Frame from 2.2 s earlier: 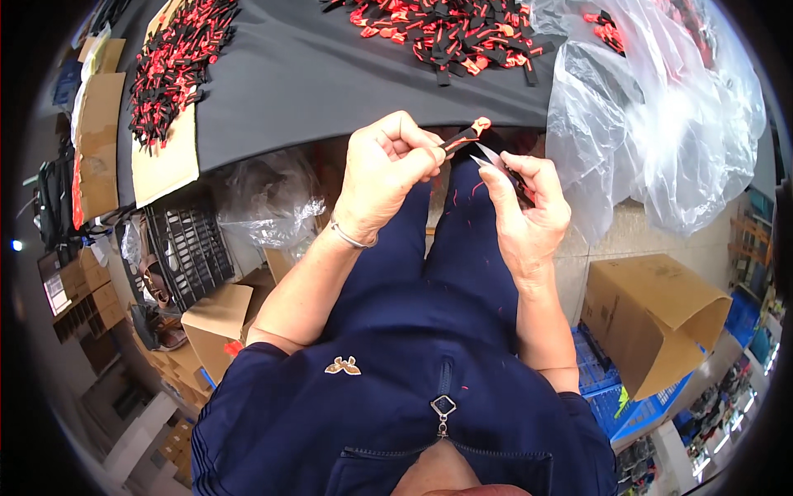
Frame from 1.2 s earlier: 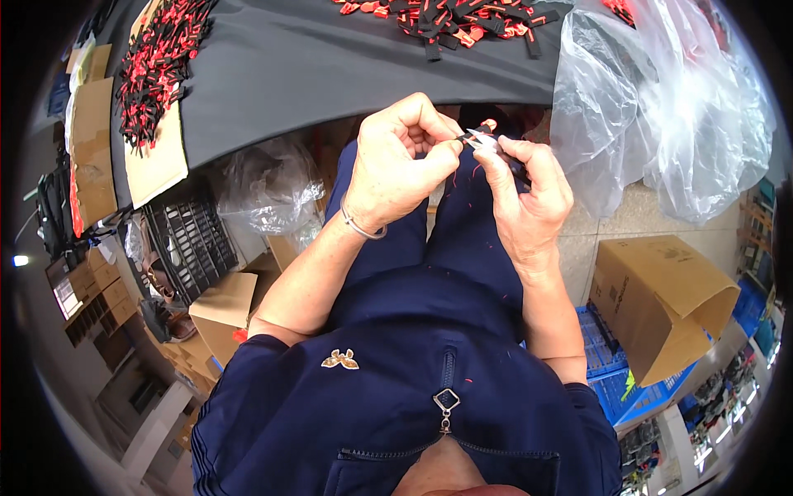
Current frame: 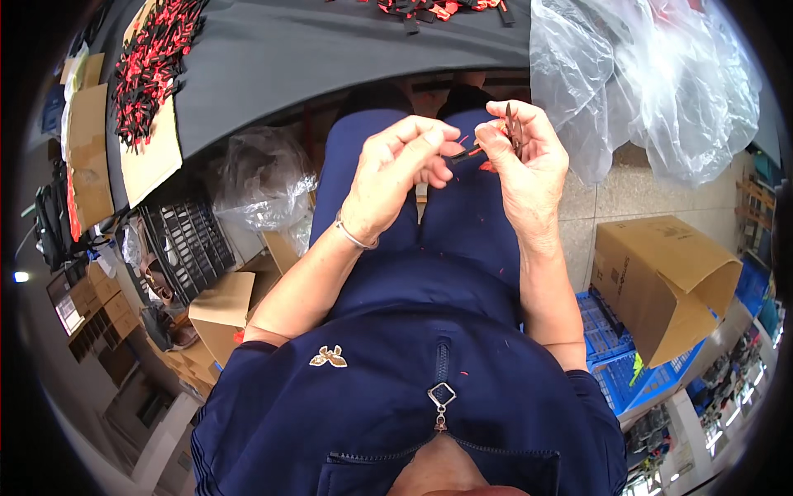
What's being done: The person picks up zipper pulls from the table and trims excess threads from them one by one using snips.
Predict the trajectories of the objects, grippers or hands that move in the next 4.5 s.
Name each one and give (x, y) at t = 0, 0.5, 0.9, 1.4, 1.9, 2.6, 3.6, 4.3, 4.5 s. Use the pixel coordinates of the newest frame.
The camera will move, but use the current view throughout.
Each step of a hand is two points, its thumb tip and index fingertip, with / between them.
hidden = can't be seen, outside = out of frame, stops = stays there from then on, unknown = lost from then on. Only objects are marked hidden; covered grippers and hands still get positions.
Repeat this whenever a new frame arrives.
metal thread snips: (513, 131) (512, 129) (497, 152) (493, 143) (502, 110) (500, 117) (452, 111) (483, 122) (472, 122)
black and red zipper pull: (468, 153) (463, 130) (464, 125) (459, 125) hidden hidden hidden hidden hidden
black and red zipper pull: hidden hidden hidden hidden hidden (360, 38) (432, 96) (443, 97) (446, 103)
left hand: (440, 137)/(456, 140) (448, 146)/(455, 149) (450, 144)/(455, 139) (443, 140)/(447, 137) (281, 26)/(286, 12) (345, 55)/(345, 41) (407, 114)/(413, 107) (421, 112)/(429, 107) (425, 114)/(433, 110)
right hand: (478, 133)/(492, 105) (480, 129)/(495, 97) (481, 156)/(496, 138) (481, 142)/(494, 131) (486, 119)/(493, 105) (475, 114)/(485, 94) (444, 118)/(464, 101) (464, 129)/(482, 110) (460, 128)/(479, 112)

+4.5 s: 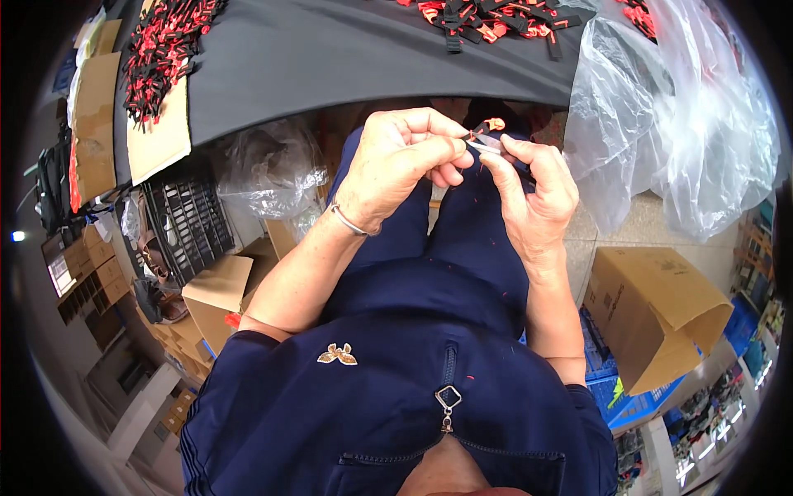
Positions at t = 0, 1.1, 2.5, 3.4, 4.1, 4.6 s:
metal thread snips: (502, 153) (522, 159) (531, 176) (531, 151) (522, 134) (523, 120)
black and red zipper pull: (480, 130) (487, 162) (484, 146) hidden hidden hidden
black and red zipper pull: hidden hidden hidden hidden outside (431, 60)
wad of red thread scraps: hidden (501, 193) hidden hidden (517, 178) (489, 175)
left hand: (457, 139)/(465, 135) (463, 167)/(468, 164) (460, 155)/(472, 150) (191, 76)/(210, 44) (373, 0)/outside (402, 76)/(401, 60)
right hand: (489, 157)/(510, 144) (493, 154)/(507, 129) (515, 174)/(536, 157) (523, 159)/(534, 147) (516, 143)/(527, 133) (498, 126)/(506, 111)

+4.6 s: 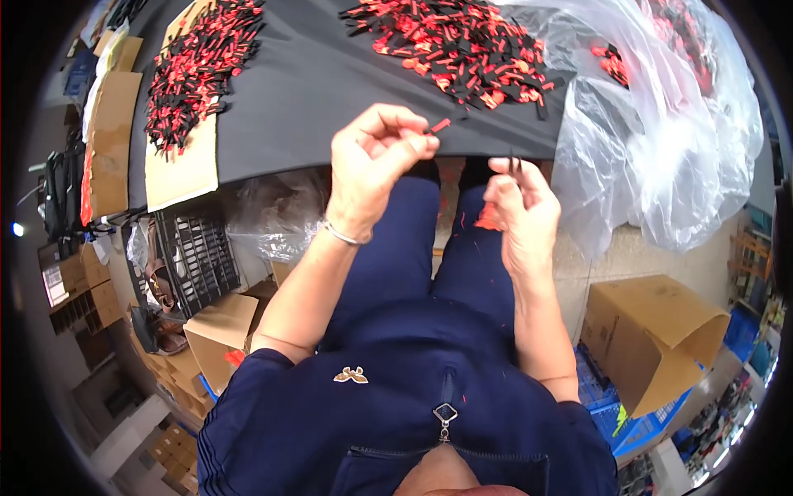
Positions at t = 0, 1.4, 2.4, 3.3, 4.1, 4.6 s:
metal thread snips: (515, 172) (509, 211) (508, 216) (512, 221) (565, 235) (515, 221)
black and red zipper pull: (442, 124) (482, 195) (481, 199) (484, 206) (479, 217) (478, 206)
wad of red thread scraps: (488, 219) hidden hidden hidden (484, 264) hidden
left hand: (420, 138)/(418, 123) (467, 200)/(471, 196) (467, 201)/(472, 198) (467, 208)/(474, 207) (470, 222)/(472, 220) (464, 216)/(474, 208)
right hand: (496, 178)/(501, 165) (493, 214)/(515, 205) (495, 219)/(515, 211) (498, 220)/(514, 213) (541, 228)/(533, 241) (500, 225)/(520, 214)

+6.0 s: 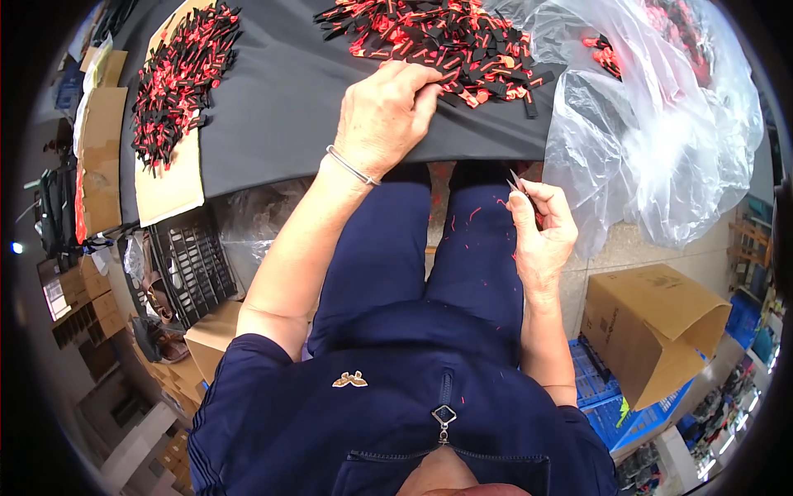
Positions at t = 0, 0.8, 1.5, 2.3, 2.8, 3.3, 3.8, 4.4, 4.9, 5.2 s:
metal thread snips: (522, 192) (503, 146) (500, 172) (499, 179) (525, 188) (520, 206) (519, 206) (500, 204) (519, 184) (514, 183)
black and red zipper pull: hidden (407, 74) (471, 148) (481, 165) (492, 194) (487, 200) (477, 190) (468, 190) hidden hidden
left hand: (436, 89)/(432, 74) (395, 75)/(396, 75) (452, 153)/(456, 154) (461, 161)/(462, 167) (477, 200)/(479, 190) (468, 206)/(471, 204) (453, 198)/(458, 200) (445, 196)/(449, 194) (383, 100)/(376, 77) (387, 106)/(382, 92)
right hand: (512, 196)/(521, 185) (484, 147)/(500, 137) (484, 174)/(506, 164) (488, 181)/(509, 172) (499, 187)/(498, 179) (491, 204)/(506, 174) (497, 212)/(527, 186) (489, 203)/(504, 195) (512, 192)/(521, 183) (504, 190)/(514, 179)

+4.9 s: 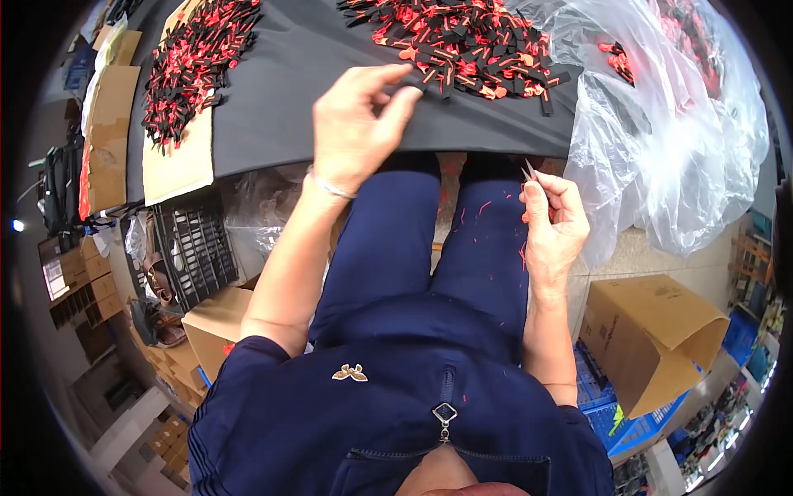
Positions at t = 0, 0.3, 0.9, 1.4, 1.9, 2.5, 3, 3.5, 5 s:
metal thread snips: (533, 180) (528, 178) (509, 161) (513, 182) (533, 171) (537, 187) (517, 197) (510, 194) (522, 150)
black and red zipper pull: (426, 78) (421, 83) (451, 109) (492, 150) (507, 188) (490, 169) (491, 178) (491, 180) hidden
left hand: (405, 87)/(399, 64) (407, 94)/(403, 81) (429, 124)/(433, 119) (467, 169)/(470, 170) (498, 218)/(496, 195) (464, 168)/(467, 177) (472, 177)/(477, 182) (475, 178)/(479, 183) (429, 87)/(425, 84)
right hand: (526, 187)/(535, 179) (519, 184)/(528, 174) (491, 165)/(511, 149) (501, 184)/(519, 176) (499, 171)/(511, 144) (529, 191)/(541, 176) (502, 195)/(515, 192) (498, 196)/(516, 189) (503, 151)/(520, 143)

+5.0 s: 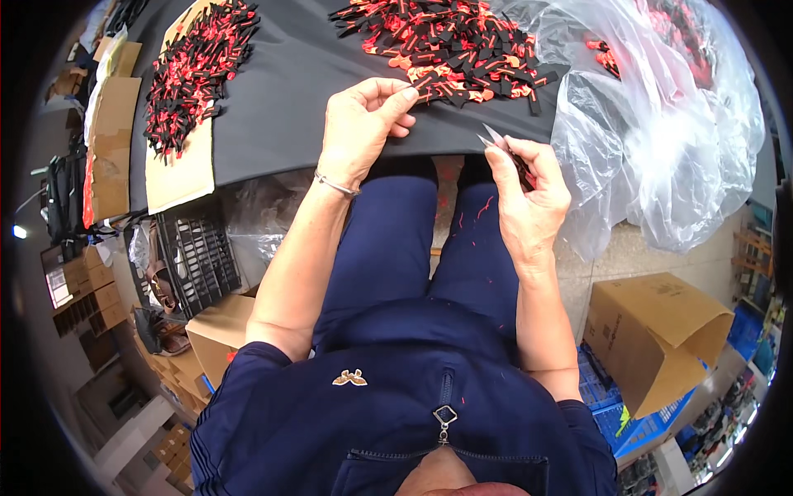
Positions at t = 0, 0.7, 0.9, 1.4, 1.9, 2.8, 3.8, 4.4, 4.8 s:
metal thread snips: (509, 153) (486, 135) (488, 135) (522, 134) (516, 169) (502, 188) (507, 190) (518, 174) (522, 165)
black and red zipper pull: (430, 94) (451, 112) (458, 116) (489, 159) (481, 174) (487, 169) (489, 173) (408, 118) hidden
left hand: (417, 95)/(413, 92) (433, 121)/(442, 119) (441, 123)/(448, 124) (461, 162)/(471, 153) (463, 179)/(468, 175) (469, 173)/(470, 171) (467, 177)/(473, 175) (358, 130)/(375, 117) (411, 110)/(405, 98)
right hand: (490, 154)/(507, 146) (467, 136)/(490, 132) (474, 134)/(494, 132) (497, 132)/(500, 133) (492, 162)/(500, 150) (491, 188)/(512, 181) (494, 189)/(512, 184) (501, 175)/(516, 169) (510, 169)/(521, 160)

